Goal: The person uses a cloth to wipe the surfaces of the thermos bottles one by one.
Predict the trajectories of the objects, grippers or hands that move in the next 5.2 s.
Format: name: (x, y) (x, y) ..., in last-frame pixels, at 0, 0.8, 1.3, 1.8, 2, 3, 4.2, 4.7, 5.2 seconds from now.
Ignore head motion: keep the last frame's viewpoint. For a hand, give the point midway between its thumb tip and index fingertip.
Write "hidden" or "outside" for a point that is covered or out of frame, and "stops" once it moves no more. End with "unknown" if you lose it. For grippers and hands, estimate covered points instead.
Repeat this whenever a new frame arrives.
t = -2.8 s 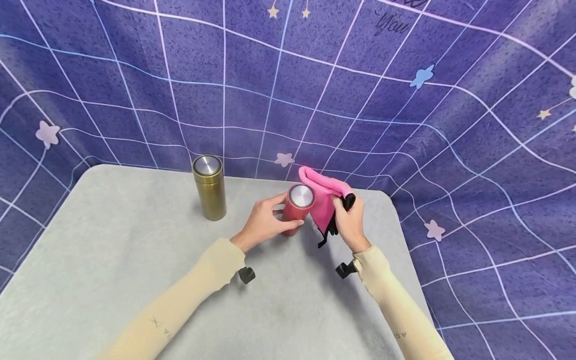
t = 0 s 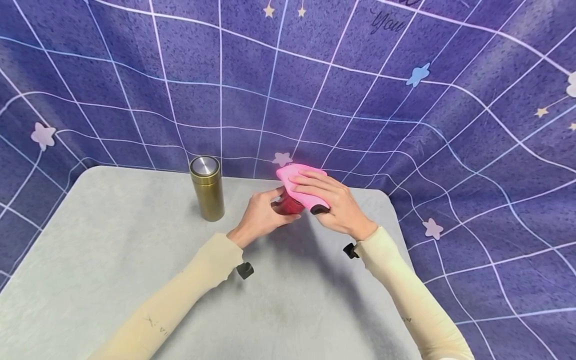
red thermos bottle: (290, 203) (292, 203) (291, 202) (287, 203) (284, 201) (270, 194) stops
pink cloth with black trim: (301, 186) (314, 194) (311, 191) (321, 200) (323, 203) (319, 215) (312, 216) (303, 221) (303, 222)
left hand: (291, 206) (290, 204) (289, 200) (285, 200) (281, 198) (256, 191) (260, 192) (261, 194) (263, 195)
right hand: (298, 194) (304, 189) (308, 191) (326, 188) (329, 192) (317, 210) (317, 201) (312, 208) (314, 203)

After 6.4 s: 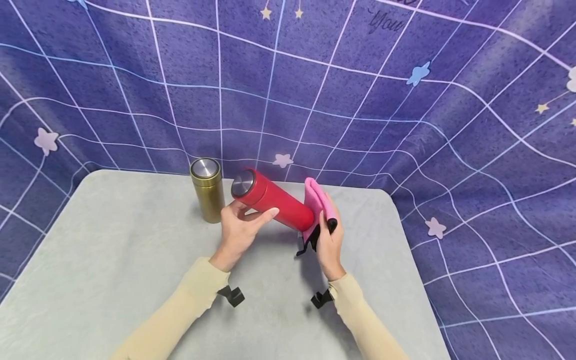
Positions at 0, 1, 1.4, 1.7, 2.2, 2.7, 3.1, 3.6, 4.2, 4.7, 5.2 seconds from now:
red thermos bottle: (274, 201) (294, 199) (301, 197) (306, 196) stops
pink cloth with black trim: (317, 212) (349, 226) (351, 226) (351, 226) (350, 227) (348, 229) (342, 238) (311, 245) (284, 224) (272, 203) (266, 196)
left hand: (264, 204) (292, 198) (299, 194) (303, 191) (304, 191) (301, 193) (275, 211) (240, 231) (187, 209) (182, 176) (195, 169)
right hand: (317, 202) (360, 217) (365, 218) (364, 218) (362, 218) (361, 220) (351, 228) (315, 234) (286, 212) (272, 192) (265, 187)

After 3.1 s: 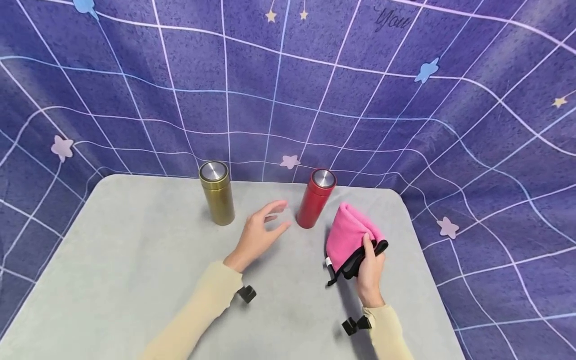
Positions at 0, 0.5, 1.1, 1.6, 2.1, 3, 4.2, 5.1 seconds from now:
pink cloth with black trim: (351, 239) (320, 247) (292, 225) (279, 204) (273, 198) (270, 202) (262, 199) (250, 200)
gold thermos bottle: (219, 194) (219, 194) (219, 194) (219, 194) (217, 194) (217, 194) (226, 206) (229, 206)
left hand: (283, 213) (248, 232) (196, 212) (191, 180) (204, 172) (207, 172) (208, 180) (209, 180)
right hand: (360, 229) (324, 235) (294, 213) (280, 193) (273, 189) (270, 190) (259, 191) (240, 198)

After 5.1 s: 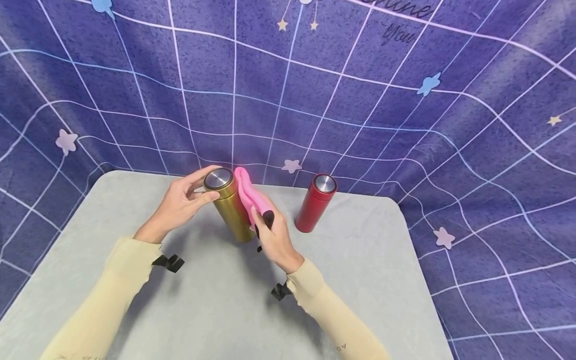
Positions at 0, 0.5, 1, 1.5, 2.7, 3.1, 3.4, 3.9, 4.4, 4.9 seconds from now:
pink cloth with black trim: (253, 201) (254, 205) (258, 211) (261, 217) (261, 204) (260, 203) (257, 203) (253, 213) (245, 232) (244, 248)
gold thermos bottle: (231, 206) (231, 204) (231, 200) (228, 197) (237, 210) (238, 215) (237, 217) (235, 221) (231, 220) (229, 219)
left hand: (213, 180) (210, 179) (207, 176) (202, 172) (223, 178) (224, 178) (224, 176) (224, 176) (220, 172) (219, 170)
right hand: (243, 199) (247, 204) (252, 209) (258, 215) (254, 201) (251, 202) (244, 212) (243, 226) (231, 247) (230, 267)

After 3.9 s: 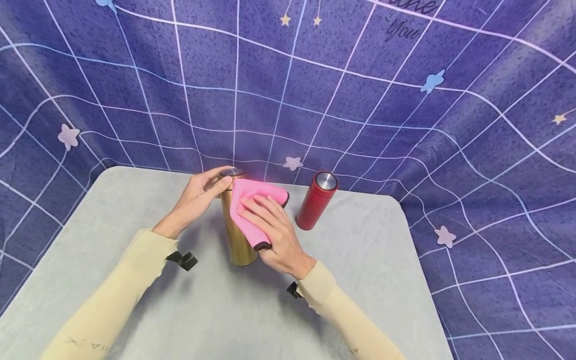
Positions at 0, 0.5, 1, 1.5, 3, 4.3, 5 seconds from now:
pink cloth with black trim: (255, 210) (246, 228) (245, 245) (248, 259) (252, 218) (271, 199) (269, 192)
left hand: (225, 172) (221, 169) (220, 166) (222, 168) (229, 178) (228, 182) (229, 185)
right hand: (244, 222) (232, 244) (231, 263) (232, 279) (243, 231) (263, 191) (266, 178)

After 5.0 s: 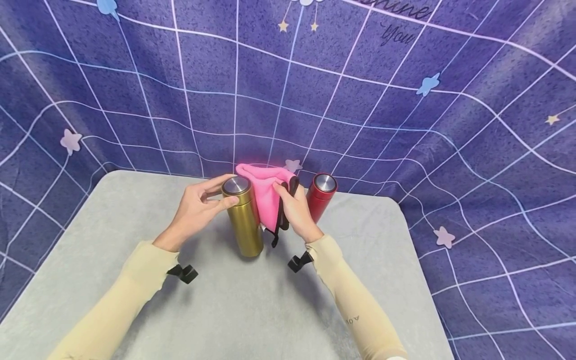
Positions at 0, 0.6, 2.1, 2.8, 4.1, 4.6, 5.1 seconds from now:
pink cloth with black trim: (268, 194) (267, 191) (269, 209) (263, 231) (264, 222) (263, 221) (265, 226)
gold thermos bottle: (244, 218) (244, 215) (246, 218) (243, 214) (244, 227) (246, 230) (245, 236)
right hand: (266, 180) (254, 182) (252, 195) (249, 215) (246, 205) (245, 207) (247, 211)

